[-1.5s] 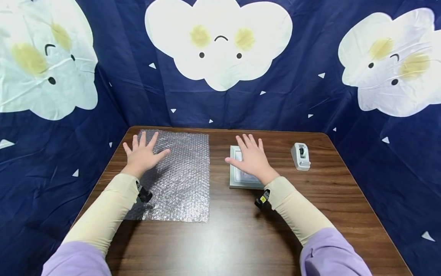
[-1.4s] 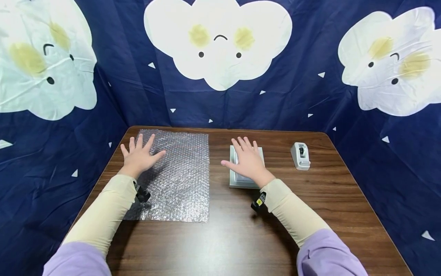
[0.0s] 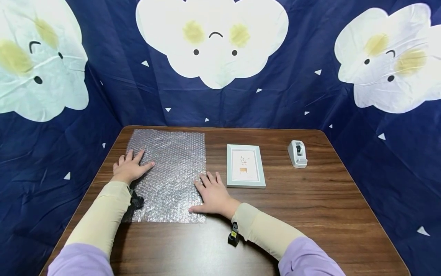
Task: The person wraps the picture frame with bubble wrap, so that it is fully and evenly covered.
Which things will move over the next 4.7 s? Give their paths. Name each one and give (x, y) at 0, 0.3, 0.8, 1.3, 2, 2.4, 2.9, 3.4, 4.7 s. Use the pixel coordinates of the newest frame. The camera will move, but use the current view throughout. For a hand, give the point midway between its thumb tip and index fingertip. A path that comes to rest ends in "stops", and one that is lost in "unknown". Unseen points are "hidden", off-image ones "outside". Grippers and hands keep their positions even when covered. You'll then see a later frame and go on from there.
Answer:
left hand: (140, 156) (139, 157) (133, 162) (129, 166) (124, 170) (120, 171) (119, 176) (124, 178) (121, 179)
right hand: (185, 195) (187, 194) (192, 191) (196, 186) (201, 179) (201, 178) (203, 176) (208, 174) unknown

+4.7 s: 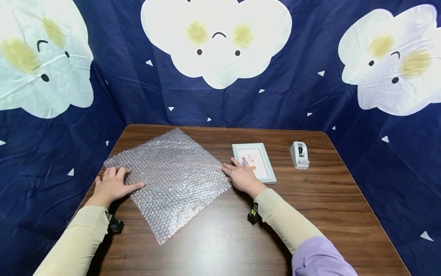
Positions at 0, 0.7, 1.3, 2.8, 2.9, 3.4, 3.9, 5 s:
pale green picture frame: hidden (253, 162) (252, 163) (252, 162) (253, 163) (253, 162) (253, 161) (248, 152)
left hand: (128, 178) (129, 178) (170, 163) (236, 173) (236, 173) (237, 172) (237, 171) (230, 162)

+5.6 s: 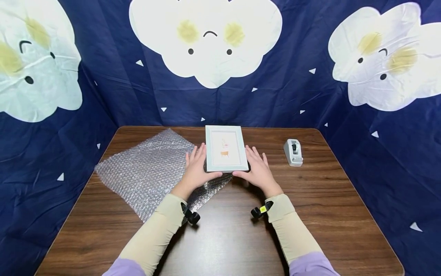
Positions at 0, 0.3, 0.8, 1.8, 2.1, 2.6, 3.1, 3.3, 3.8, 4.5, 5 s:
bubble wrap sheet: (163, 172) (163, 172) (163, 172) (163, 172) (163, 172) (163, 172) (163, 172) (166, 175) (176, 174) (202, 173) (217, 172)
pale green picture frame: (226, 148) (214, 148) (194, 153) (164, 163) (162, 164) (162, 167) (162, 168) (163, 168) (175, 168) (202, 167) (216, 166)
left hand: (207, 159) (196, 159) (174, 163) (142, 174) (141, 176) (140, 178) (141, 180) (142, 180) (154, 181) (184, 180) unknown
right hand: (232, 160) (221, 160) (200, 164) (171, 175) (169, 176) unknown

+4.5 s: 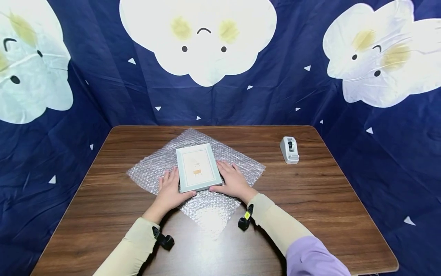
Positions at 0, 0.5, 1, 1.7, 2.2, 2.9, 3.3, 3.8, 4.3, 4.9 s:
bubble wrap sheet: (198, 172) (213, 171) stops
pale green picture frame: (198, 166) (212, 165) stops
right hand: (207, 176) (222, 175) (222, 176) (223, 178) (224, 179) (243, 197) (245, 199) (238, 198) (230, 201) (225, 211)

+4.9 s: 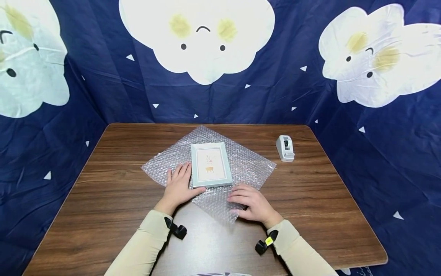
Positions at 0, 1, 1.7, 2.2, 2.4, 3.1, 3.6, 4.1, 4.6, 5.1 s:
right hand: (223, 208) (224, 193) (221, 172) (220, 161) stops

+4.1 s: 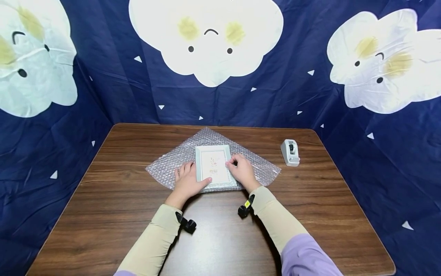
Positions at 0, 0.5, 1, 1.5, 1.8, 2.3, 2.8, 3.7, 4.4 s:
right hand: (223, 164) (223, 163) (222, 162) (220, 160) (220, 159) (220, 154) (221, 158) (221, 152) (223, 144)

